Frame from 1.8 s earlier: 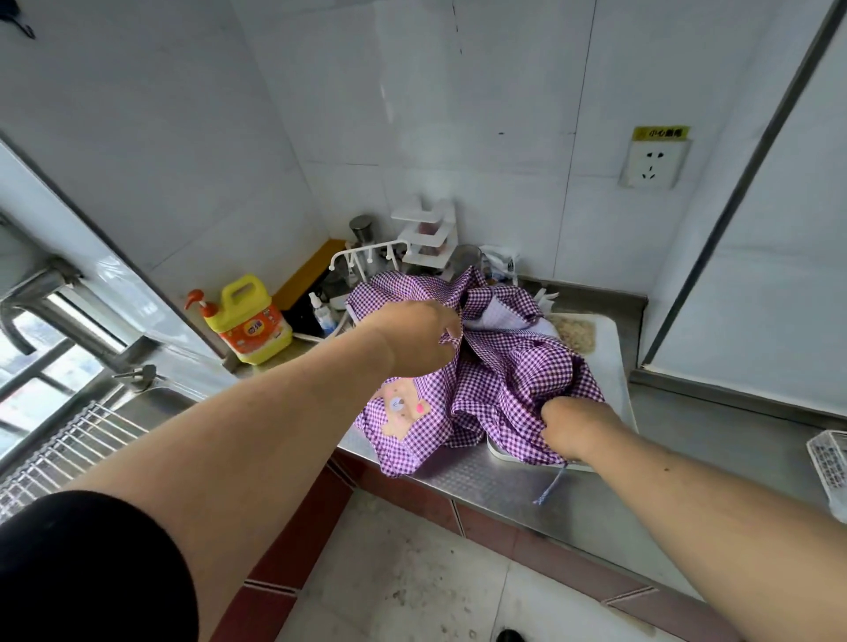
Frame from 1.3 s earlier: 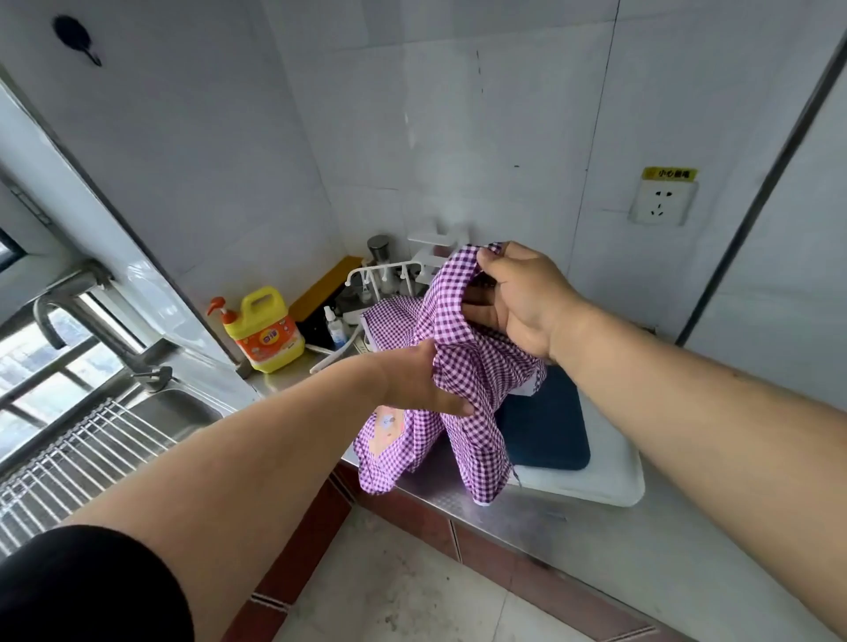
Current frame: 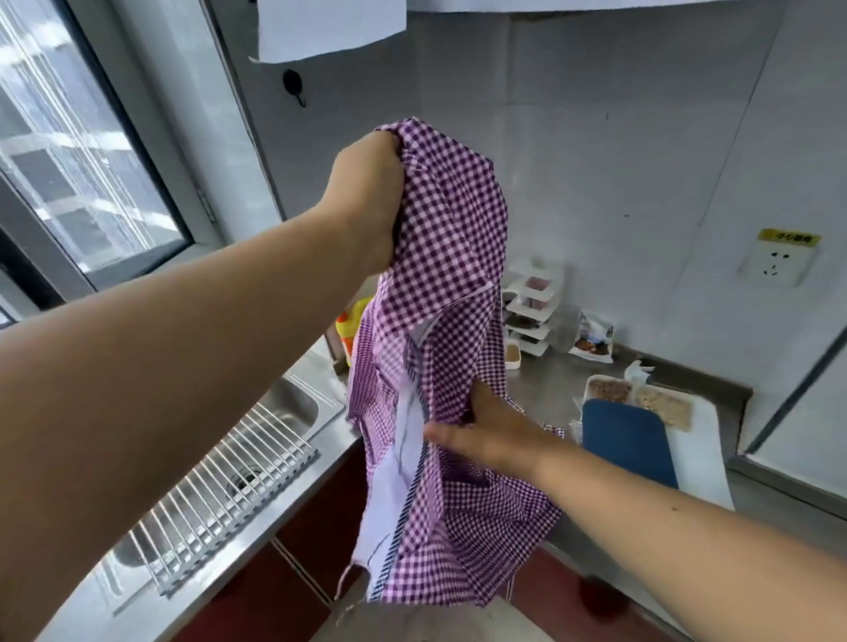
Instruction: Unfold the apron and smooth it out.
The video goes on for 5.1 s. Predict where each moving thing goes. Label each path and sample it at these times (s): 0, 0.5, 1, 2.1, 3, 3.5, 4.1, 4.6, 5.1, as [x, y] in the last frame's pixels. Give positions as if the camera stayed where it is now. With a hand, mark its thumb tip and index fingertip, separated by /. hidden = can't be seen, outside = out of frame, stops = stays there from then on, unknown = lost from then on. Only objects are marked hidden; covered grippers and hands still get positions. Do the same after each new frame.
purple checkered apron: [439, 377] [372, 374] [320, 401] [275, 478] [226, 518] [254, 580] [273, 583] [285, 549] [294, 537]
left hand: [393, 163]/[438, 163] [237, 143]/[288, 147] [100, 201]/[122, 209] [132, 219]/[179, 253] [127, 332]/[181, 365] [239, 414]/[278, 430] [231, 402]/[240, 429] [203, 402]/[219, 406] [305, 444]/[303, 464]
right hand: [416, 424]/[440, 377] [379, 465]/[403, 425] [418, 294]/[389, 323] [316, 353]/[305, 341] [253, 353]/[238, 370] [188, 453]/[200, 467] [242, 454]/[253, 442] [370, 387]/[370, 402] [314, 342]/[315, 376]

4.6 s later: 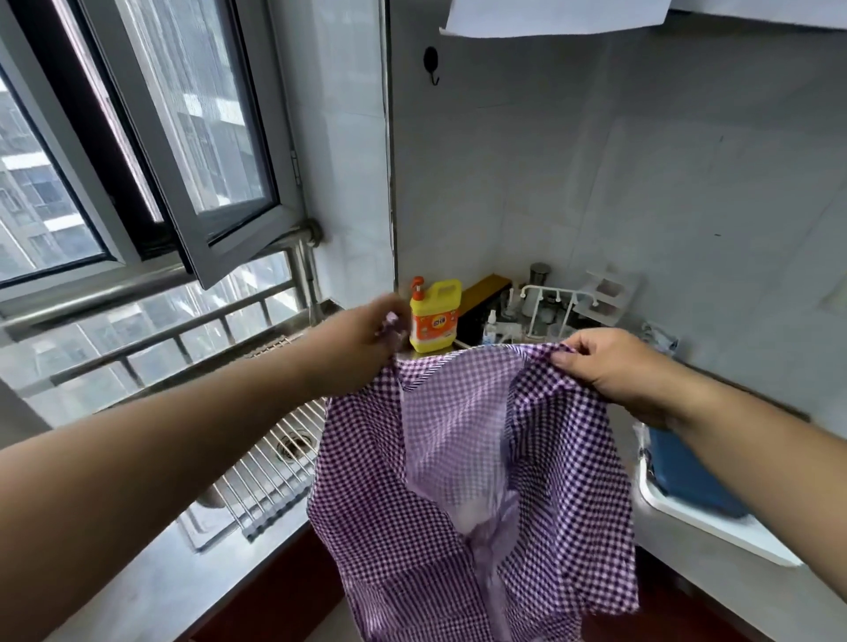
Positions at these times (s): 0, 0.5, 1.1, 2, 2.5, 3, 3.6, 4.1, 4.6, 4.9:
purple checkered apron: [474, 490] [502, 477] [453, 513] [443, 509] [467, 504] [470, 517] [451, 523] [448, 493] [433, 517] [453, 538]
left hand: [399, 346]/[417, 350] [506, 395]/[498, 413] [515, 344]/[509, 368] [358, 370]/[344, 370] [379, 340]/[373, 336] [499, 422]/[498, 388] [472, 379]/[489, 382] [342, 400]/[331, 405] [342, 432]/[344, 436] [324, 465]/[337, 464]
right hand: [546, 354]/[545, 367] [531, 301]/[518, 334] [474, 395]/[472, 364] [578, 415]/[576, 418] [547, 441]/[555, 419] [483, 393]/[498, 396] [485, 418]/[463, 458] [574, 381]/[561, 389] [535, 423]/[533, 431] [536, 472]/[537, 470]

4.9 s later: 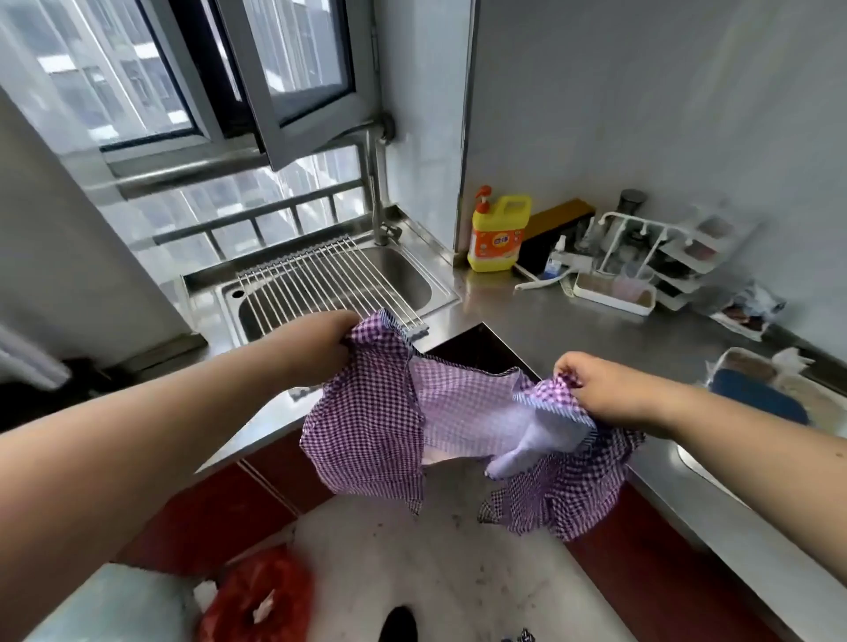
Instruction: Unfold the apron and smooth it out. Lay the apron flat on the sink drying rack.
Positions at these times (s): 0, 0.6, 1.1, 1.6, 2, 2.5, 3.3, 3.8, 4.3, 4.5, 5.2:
purple checkered apron: [457, 430] [499, 450] [525, 478] [500, 563] [480, 510] [377, 438] [314, 328] [309, 300] [308, 319] [308, 323] [305, 341]
left hand: [348, 342]/[360, 343] [421, 431]/[414, 422] [318, 376]/[326, 383] [366, 517]/[373, 513] [292, 414]/[293, 421] [198, 317]/[203, 309] [203, 215]/[209, 228] [211, 232]/[219, 239] [238, 262]/[240, 264] [243, 271]/[241, 276] [218, 394]/[204, 396]
right hand: [555, 391]/[556, 389] [534, 399]/[528, 392] [556, 302]/[558, 301] [540, 484]/[533, 490] [509, 342]/[513, 353] [418, 273]/[422, 284] [313, 174]/[342, 204] [303, 194]/[316, 214] [294, 289]/[299, 287] [289, 325]/[284, 312] [296, 342]/[290, 326]

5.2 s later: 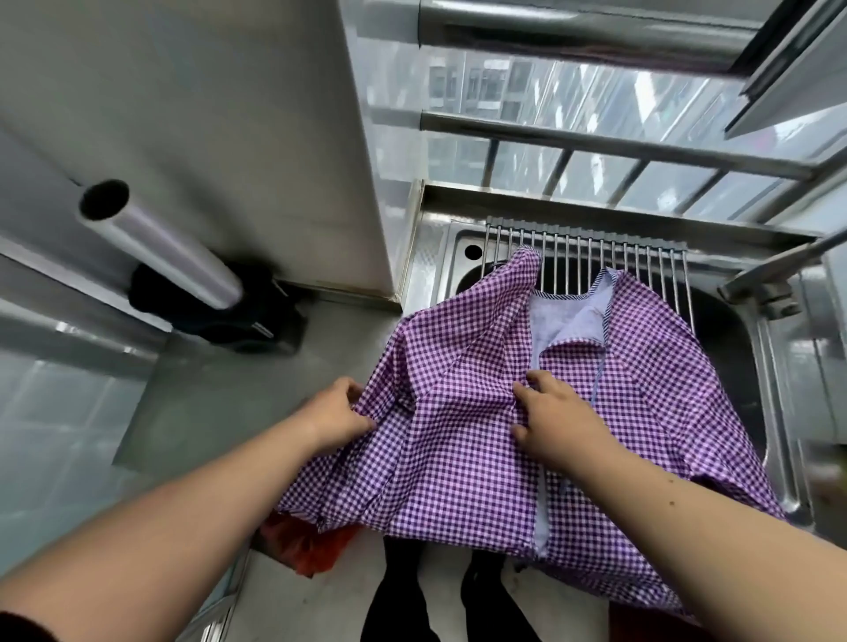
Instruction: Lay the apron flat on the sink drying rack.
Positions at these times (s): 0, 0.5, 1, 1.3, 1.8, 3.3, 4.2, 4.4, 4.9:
purple checkered apron: [523, 430] [511, 428] [490, 427] [490, 422] [492, 421] [490, 437] [514, 441] stops
left hand: [377, 425]/[363, 402] [317, 387]/[306, 380] [257, 382]/[264, 380] [226, 362]/[213, 369] [252, 440]/[255, 387] [287, 448]/[294, 426] [380, 474]/[401, 418] [409, 483]/[442, 433] [399, 478]/[429, 443]
right hand: [510, 422]/[516, 374] [512, 423]/[512, 379] [419, 456]/[419, 407] [446, 453]/[432, 415] [417, 445]/[411, 421] [516, 446]/[528, 444] [536, 507]/[542, 502] [549, 540]/[535, 529] [533, 495]/[531, 491]

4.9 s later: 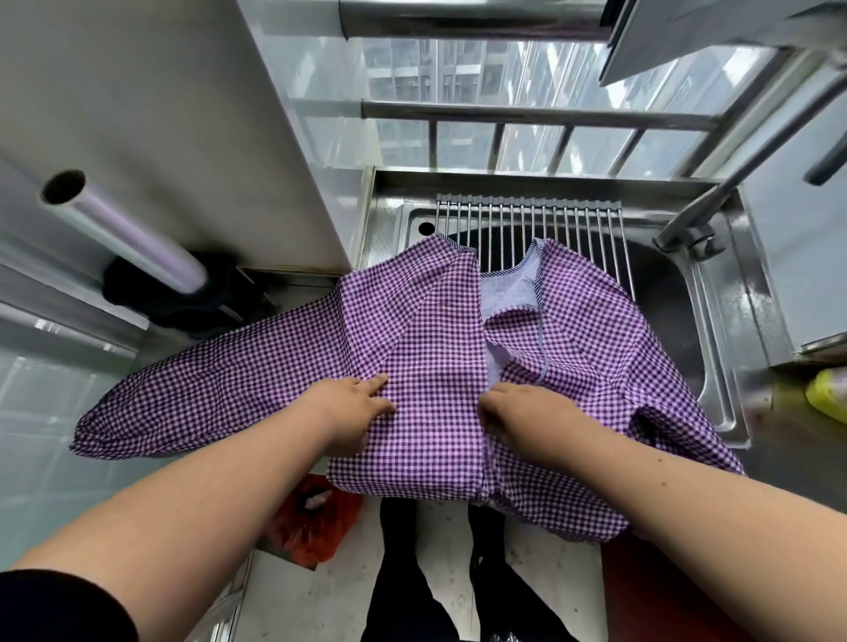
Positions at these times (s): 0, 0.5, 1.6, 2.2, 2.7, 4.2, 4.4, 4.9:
purple checkered apron: [466, 384] [481, 385] [489, 382] [505, 383] [525, 382] [542, 370] [549, 376] [549, 379]
left hand: [366, 430]/[394, 400] [415, 384]/[421, 360] [496, 274]/[491, 290] [544, 279]/[548, 251] [609, 298]/[620, 296] [689, 281]/[655, 277] [647, 317]/[646, 299] [670, 266]/[655, 268]
right hand: [487, 430]/[486, 428] [552, 355]/[541, 352] [611, 385]/[654, 330] [649, 354]/[651, 345] [633, 325]/[631, 339] [799, 406]/[807, 414] outside outside

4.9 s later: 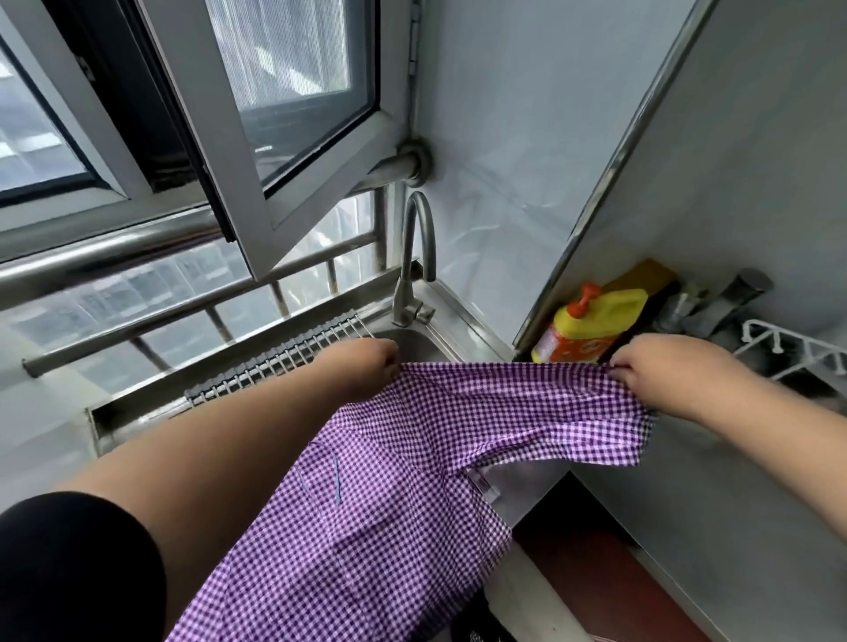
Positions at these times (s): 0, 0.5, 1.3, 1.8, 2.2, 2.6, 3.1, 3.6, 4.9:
purple checkered apron: [371, 516] [394, 503] [380, 516] [343, 530] [337, 535] [339, 533] [331, 527] [317, 553] outside
left hand: [398, 363]/[391, 368] [410, 356]/[406, 364] [356, 402]/[353, 387] [232, 484]/[209, 451] [201, 484]/[169, 469] [197, 503]/[183, 512] [150, 459]/[151, 471] [123, 438]/[123, 449] outside
right hand: [605, 368]/[615, 382] [637, 407]/[656, 403] [456, 456]/[437, 422] [406, 415]/[407, 409] [355, 411]/[353, 396] [372, 387]/[367, 396] [365, 381]/[375, 389] [391, 357]/[398, 361] [445, 418]/[421, 434]

